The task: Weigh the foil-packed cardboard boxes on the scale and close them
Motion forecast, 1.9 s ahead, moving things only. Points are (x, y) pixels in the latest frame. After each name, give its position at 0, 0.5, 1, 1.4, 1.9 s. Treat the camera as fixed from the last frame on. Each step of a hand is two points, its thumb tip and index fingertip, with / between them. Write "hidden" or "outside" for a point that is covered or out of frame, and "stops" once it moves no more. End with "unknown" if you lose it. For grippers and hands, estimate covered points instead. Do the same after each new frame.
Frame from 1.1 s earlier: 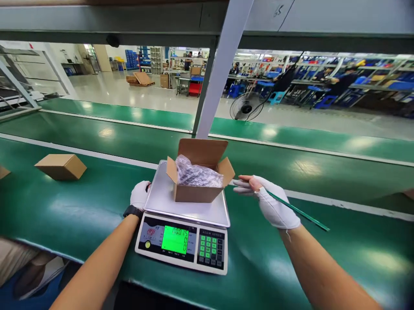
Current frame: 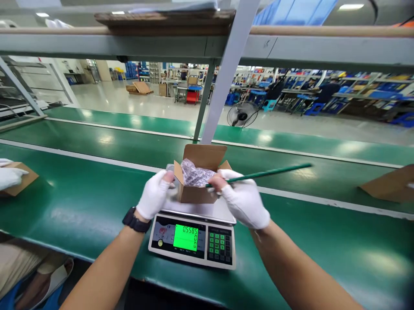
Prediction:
green pencil: (260, 175) (214, 167) (214, 164) (216, 163) (235, 174)
right hand: (213, 177)/(213, 187) (185, 172)/(187, 182) (186, 171)/(186, 181) (186, 170)/(187, 181) (194, 169)/(194, 179)

